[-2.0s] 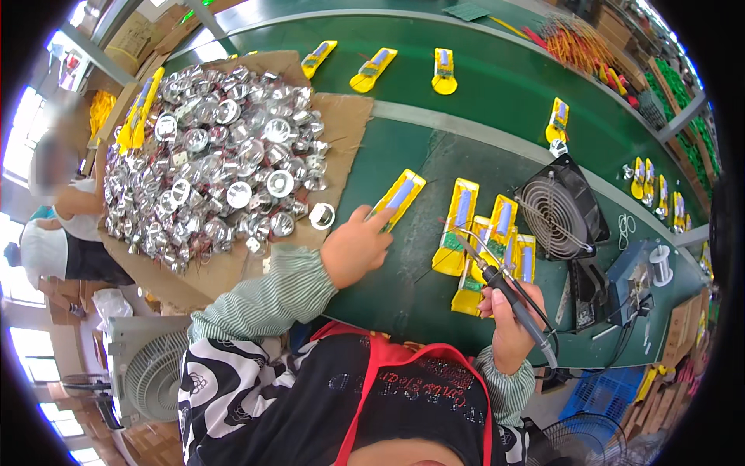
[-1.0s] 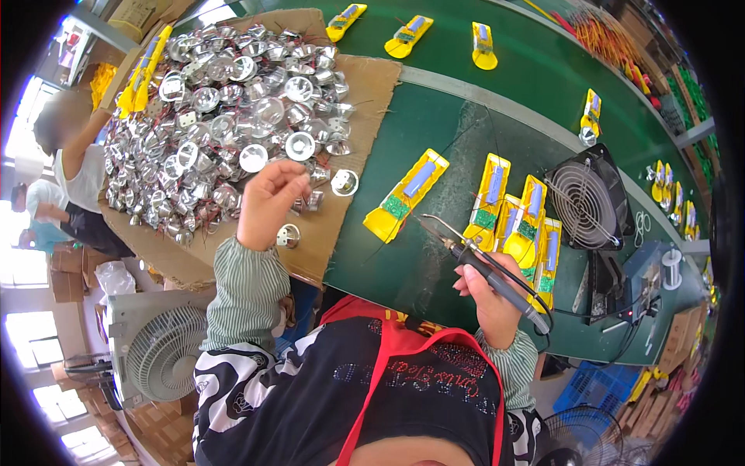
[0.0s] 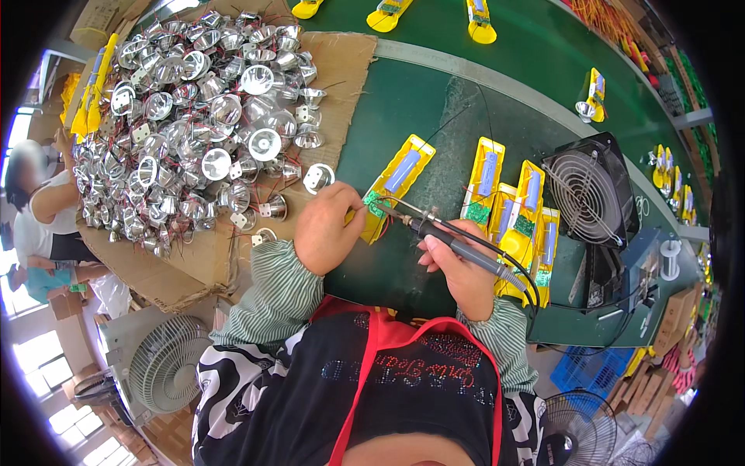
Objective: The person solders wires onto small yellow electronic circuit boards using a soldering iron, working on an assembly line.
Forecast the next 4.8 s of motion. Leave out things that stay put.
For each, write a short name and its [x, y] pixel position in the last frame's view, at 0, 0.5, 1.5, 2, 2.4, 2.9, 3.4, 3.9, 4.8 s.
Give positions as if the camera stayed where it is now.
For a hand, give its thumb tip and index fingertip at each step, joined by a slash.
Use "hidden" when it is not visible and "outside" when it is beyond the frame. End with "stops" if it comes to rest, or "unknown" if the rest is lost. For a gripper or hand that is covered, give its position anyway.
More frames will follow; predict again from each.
soldering iron: [458, 246] [469, 249] [472, 256] [474, 257] [473, 257] [461, 252] [473, 255] [495, 275] [525, 282]
yellow housing with circuit board: [395, 186] [395, 186] [395, 186] [395, 186] [395, 186] [395, 186] [395, 186] [394, 186] [564, 87]
right hand: [432, 242]/[435, 231] [444, 244]/[446, 233] [448, 255]/[451, 241] [449, 252]/[453, 239] [447, 254]/[450, 238] [436, 248]/[437, 239] [445, 251]/[448, 238] [471, 266]/[476, 249] [499, 275]/[507, 260]

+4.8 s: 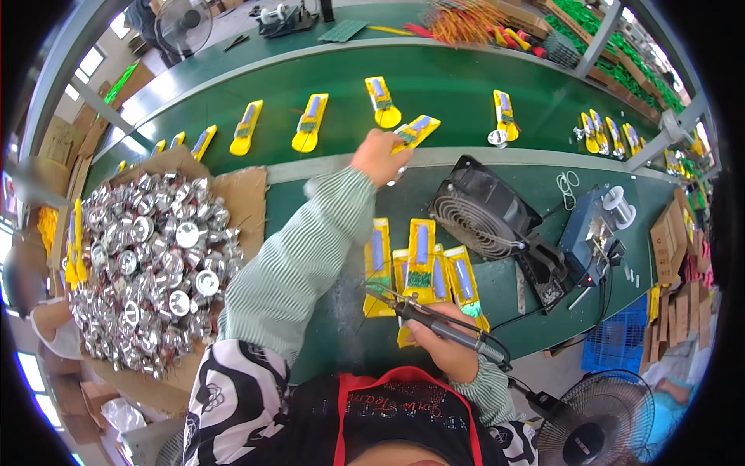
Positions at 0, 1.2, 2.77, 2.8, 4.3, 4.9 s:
soldering iron: [440, 324] [441, 328] [405, 330] [404, 330] [380, 317] [379, 317]
yellow housing with circuit board: [382, 101] [314, 262] [308, 282] stops
silver reflector with wires: [395, 176] [424, 174] stops
left hand: [404, 154]/[393, 143] [314, 327]/[323, 308] [257, 245]/[264, 242] [255, 234]/[262, 230] [301, 313]/[298, 313] [301, 313]/[298, 314]
right hand: [410, 329]/[415, 313] [418, 330]/[424, 315] [377, 331]/[382, 319] [377, 331]/[382, 318] [353, 322]/[356, 311] [354, 324]/[356, 313]

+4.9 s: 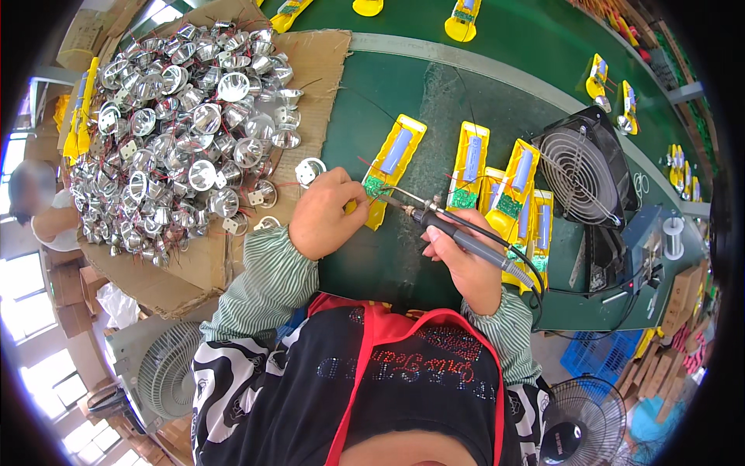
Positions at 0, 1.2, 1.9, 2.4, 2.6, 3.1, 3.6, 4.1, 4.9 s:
soldering iron: [463, 238] [492, 260] [460, 239] [456, 234] [455, 234] [456, 234] [468, 242] [497, 265] [533, 272]
yellow housing with circuit board: [389, 168] [389, 168] [389, 168] [389, 168] [389, 168] [389, 168] [389, 168] [389, 152] [596, 77]
yellow housing with circuit board: [463, 19] [463, 19] [463, 19] [463, 19] [463, 19] [463, 19] [463, 19] [463, 19] [525, 20]
left hand: [362, 205]/[358, 205] [356, 252]/[355, 247] [356, 201]/[349, 201] [359, 202]/[352, 202] [359, 203]/[351, 202] [360, 202]/[352, 201] [360, 203]/[351, 203] [369, 206]/[357, 172] [540, 64]/[547, 39]
right hand: [433, 236]/[435, 224] [464, 252]/[468, 238] [430, 234]/[436, 218] [427, 231]/[430, 217] [427, 229]/[430, 217] [427, 230]/[430, 215] [438, 238]/[444, 220] [467, 258]/[475, 239] [507, 256]/[514, 244]

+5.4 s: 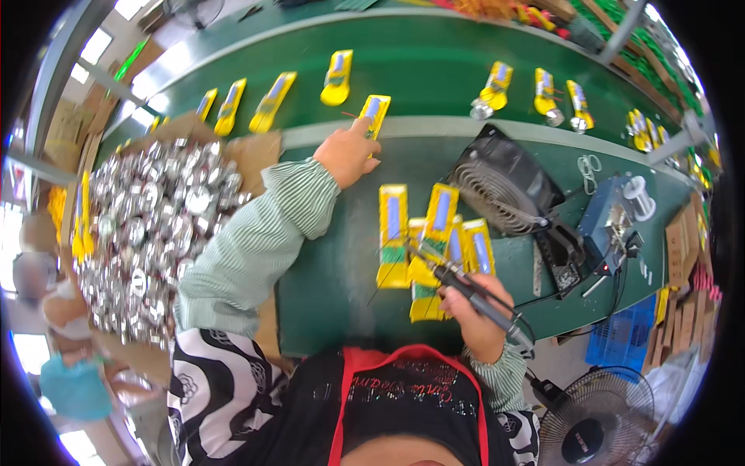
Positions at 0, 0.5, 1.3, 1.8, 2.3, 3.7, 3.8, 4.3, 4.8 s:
soldering iron: [475, 298] [446, 317] [426, 324] [410, 312] [385, 300] [394, 301] [393, 300] [390, 298] [413, 304]
yellow housing with circuit board: [371, 120] [315, 259] stops
silver reflector with wires: [267, 263] [267, 263] [266, 283] [286, 308] hidden hidden hidden hidden hidden
left hand: [370, 167]/[371, 155] [319, 314]/[321, 294] [258, 277]/[259, 261] [291, 287]/[291, 286] [301, 287]/[297, 286] [303, 292]/[298, 289] stops
right hand: [450, 296]/[458, 283] [422, 318]/[427, 301] [391, 323]/[390, 306] [380, 314]/[382, 298] [356, 302]/[359, 291] [366, 302]/[369, 291] [365, 302]/[368, 290] [362, 300]/[364, 291] [382, 306]/[384, 290]

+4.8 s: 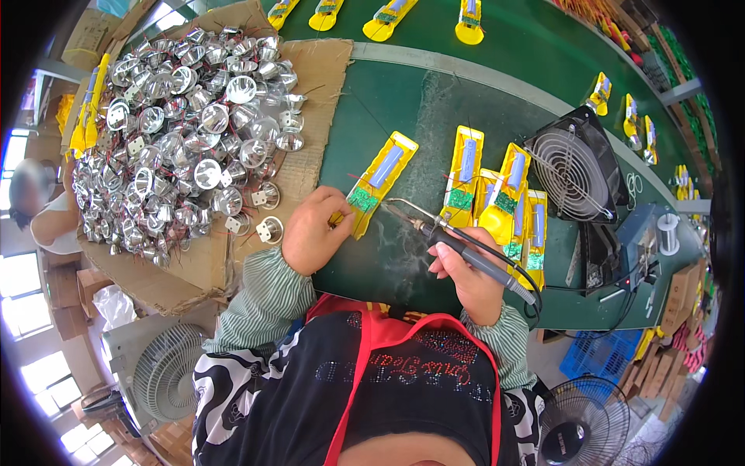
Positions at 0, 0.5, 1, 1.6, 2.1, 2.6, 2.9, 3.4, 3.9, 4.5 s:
soldering iron: [475, 256] [497, 267] [530, 268] [540, 257] [514, 276] [494, 272] [495, 270] [487, 264] [472, 258] [456, 246]
yellow housing with circuit board: [377, 182] [393, 145] [553, 54] [576, 74] stops
yellow housing with circuit board: [469, 21] [469, 21] [469, 21] [474, 28] [377, 178] [370, 184] stops
silver reflector with wires: hidden [371, 226] [535, 81] [556, 88] stops
silver reflector with wires: [265, 196] [265, 196] [265, 196] [265, 196] [265, 196] [273, 200] [278, 202] [285, 205] [284, 199] [283, 190]
left hand: [350, 218]/[345, 214] [363, 187]/[353, 162] [529, 71]/[522, 58] [453, 75]/[459, 63] [356, 247]/[367, 226] [275, 189]/[265, 186] [288, 204]/[280, 200] [289, 179]/[284, 175] [316, 201]/[312, 200] [331, 209]/[327, 209]
right hand: [443, 251]/[446, 234] [465, 258]/[472, 238] [506, 256]/[516, 244] [520, 247]/[527, 236] [488, 265]/[494, 250] [469, 264]/[475, 248] [464, 266]/[470, 245] [456, 259]/[462, 243] [439, 252]/[443, 235] [426, 243]/[429, 228]

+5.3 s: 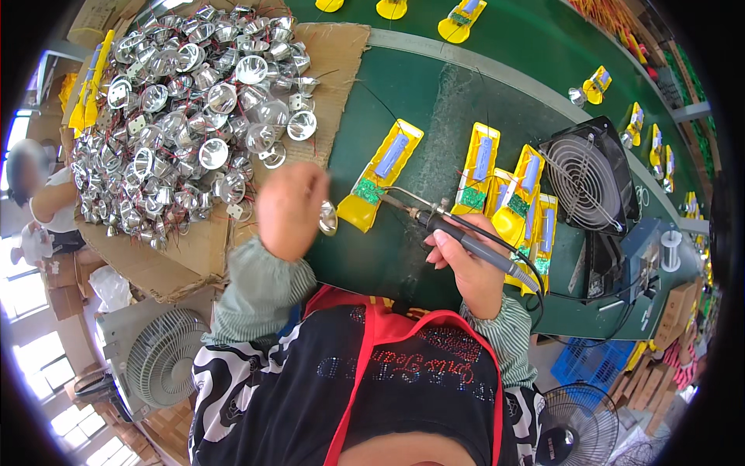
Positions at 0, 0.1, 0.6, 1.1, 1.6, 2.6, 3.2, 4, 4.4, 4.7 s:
soldering iron: [470, 242] [472, 242] [470, 241] [459, 235] [456, 233] [456, 232] [480, 239] [516, 265] stops
silver reflector with wires: [327, 217] [295, 179] [325, 185] hidden hidden hidden hidden [357, 190] stops
left hand: [317, 178]/[312, 176] [277, 151]/[277, 152] [337, 203]/[332, 199] [353, 205]/[347, 203] [355, 204]/[349, 201] [353, 202]/[347, 201] [353, 201]/[347, 197] [346, 205]/[334, 159] [364, 229]/[355, 177] [359, 218]/[346, 165]
right hand: [441, 236]/[443, 223] [444, 237]/[447, 221] [443, 236]/[446, 223] [433, 229]/[436, 222] [429, 228]/[432, 221] [427, 224]/[429, 217] [441, 232]/[444, 215] [481, 249]/[485, 231] [490, 256]/[498, 237] [494, 256]/[500, 239]

